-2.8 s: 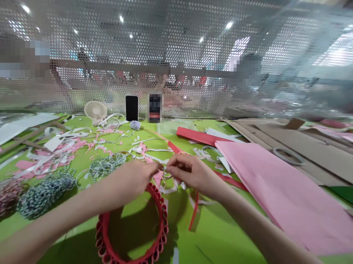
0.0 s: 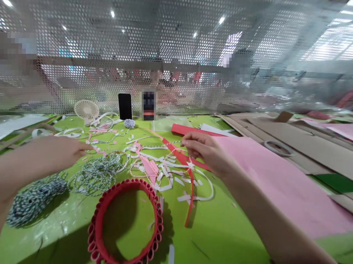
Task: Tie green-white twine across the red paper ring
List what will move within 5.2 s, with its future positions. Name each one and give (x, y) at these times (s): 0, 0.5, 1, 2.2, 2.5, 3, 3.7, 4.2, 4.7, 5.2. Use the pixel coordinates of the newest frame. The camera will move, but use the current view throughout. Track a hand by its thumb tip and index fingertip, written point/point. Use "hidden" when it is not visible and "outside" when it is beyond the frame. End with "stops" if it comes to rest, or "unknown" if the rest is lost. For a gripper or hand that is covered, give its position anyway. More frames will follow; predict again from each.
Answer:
red paper ring with pink loops: (126, 223) (126, 223) (126, 223) (133, 176) (134, 169) (138, 153) (170, 202) (164, 196) (162, 191) (160, 192)
length of green-white twine: (141, 150) (178, 166) (162, 167) (133, 191) (130, 164) (146, 169) (164, 155) (164, 176) (163, 180) (158, 173)
left hand: (93, 154)/(96, 150) (146, 212)/(142, 229) (120, 196)/(117, 209) unknown
right hand: (181, 143)/(183, 148) (193, 132)/(196, 138) (193, 132)/(197, 135) (202, 125)/(207, 129) (204, 140)/(204, 139) (181, 144)/(182, 146) (167, 152)/(168, 154) (168, 165)/(170, 166) (166, 174)/(169, 176) (160, 174)/(158, 172)

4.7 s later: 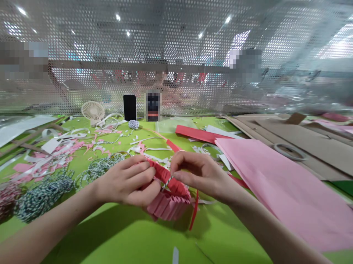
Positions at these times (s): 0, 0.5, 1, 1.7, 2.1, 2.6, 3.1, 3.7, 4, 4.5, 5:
red paper ring with pink loops: (167, 192) (165, 193) (163, 199) (165, 201) (167, 204) (166, 201) (164, 198) (157, 208) (158, 206) (172, 199) (162, 186)
length of green-white twine: (168, 181) (163, 174) (165, 204) (163, 165) (164, 168) (164, 205) (164, 201) (160, 209) (161, 208) (151, 217) (135, 228)
left hand: (151, 177)/(155, 186) (164, 196)/(163, 177) (176, 197)/(165, 164) (176, 207)/(163, 167) (176, 210)/(165, 169) (174, 200)/(163, 166) (172, 188)/(160, 164) (165, 176)/(157, 167) (167, 177)/(160, 168) (171, 213)/(172, 180) (169, 198)/(163, 194)
right hand: (172, 176)/(174, 177) (166, 174)/(163, 173) (169, 164)/(165, 165) (169, 167)/(166, 167) (169, 169)/(168, 173) (167, 168)/(164, 167) (167, 164)/(165, 166) (164, 164)/(161, 162) (165, 163)/(165, 164) (174, 181)/(171, 179) (178, 179)/(173, 184)

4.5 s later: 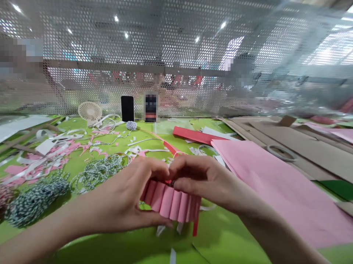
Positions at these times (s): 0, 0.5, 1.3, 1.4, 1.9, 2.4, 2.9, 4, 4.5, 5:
red paper ring with pink loops: (170, 200) (160, 187) (164, 192) (164, 192) (164, 191) (164, 192) (169, 199) (170, 209) (169, 207) (167, 187)
length of green-white twine: (148, 219) (133, 231) (135, 230) (134, 230) (133, 231) (133, 231) (136, 231) (140, 231) (138, 228) (138, 216)
left hand: (169, 215)/(170, 181) (167, 199)/(161, 196) (169, 200)/(169, 188) (169, 200)/(169, 185) (170, 201)/(168, 178) (167, 203)/(167, 183) (175, 215)/(162, 178) unknown
right hand: (172, 183)/(169, 180) (176, 180)/(171, 186) (175, 181)/(165, 168) (174, 179)/(164, 165) (174, 175)/(161, 159) (178, 178)/(158, 163) (168, 174)/(168, 176) (166, 191)/(165, 201) (166, 185)/(160, 191) (158, 195)/(150, 169)

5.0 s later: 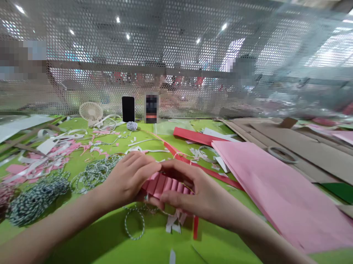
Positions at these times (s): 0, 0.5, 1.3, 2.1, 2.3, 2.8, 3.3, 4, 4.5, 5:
red paper ring with pink loops: (167, 188) (168, 180) (164, 178) (165, 174) (157, 199) (152, 204) (152, 202) (151, 213) (157, 207) (158, 204)
length of green-white twine: (138, 216) (140, 212) (143, 214) (141, 207) (127, 223) (119, 227) (119, 227) (147, 201) (159, 197) (158, 199)
left hand: (164, 196)/(160, 172) (157, 177)/(154, 175) (161, 172)/(161, 175) (159, 167)/(156, 173) (157, 164)/(155, 169) (156, 169)/(155, 174) (155, 168)/(155, 174) (153, 173)/(154, 175) (152, 168)/(152, 172) (153, 169)/(153, 169)
right hand: (158, 195)/(151, 170) (169, 167)/(162, 157) (167, 156)/(169, 155) (170, 163)/(154, 154) (165, 167)/(151, 162) (160, 170)/(152, 172) (162, 177)/(152, 175) (160, 172)/(149, 173) (163, 174)/(153, 176) (162, 171)/(151, 172)

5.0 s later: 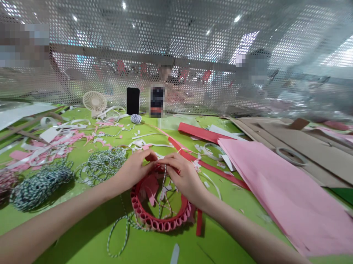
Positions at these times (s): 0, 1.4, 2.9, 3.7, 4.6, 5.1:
length of green-white twine: (162, 192) (128, 222) (129, 221) (129, 222) (131, 224) (131, 224)
left hand: (158, 162)/(158, 163) (153, 169)/(157, 175) (152, 161)/(161, 163) (153, 168)/(152, 172) (153, 169)/(150, 173) (149, 171)/(149, 175)
right hand: (167, 165)/(155, 165) (159, 173)/(160, 175) (164, 167)/(161, 167) (162, 171)/(155, 170) (159, 171)/(154, 175) (158, 170)/(156, 174)

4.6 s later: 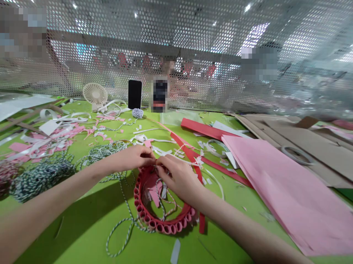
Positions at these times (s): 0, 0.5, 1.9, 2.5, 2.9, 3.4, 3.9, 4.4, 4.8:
left hand: (154, 164)/(151, 168) (150, 166)/(150, 171) (155, 163)/(151, 168) (156, 166)/(153, 168) (156, 164)/(151, 170) (158, 160)/(154, 164) (155, 157)/(154, 162) (155, 151)/(151, 158) (155, 151)/(151, 156)
right hand: (160, 166)/(156, 170) (160, 165)/(157, 169) (163, 166)/(159, 167) (163, 165)/(159, 167) (161, 165)/(157, 169) (161, 169)/(158, 170) (159, 171)/(159, 172) (153, 176)/(150, 178) (151, 182)/(154, 186)

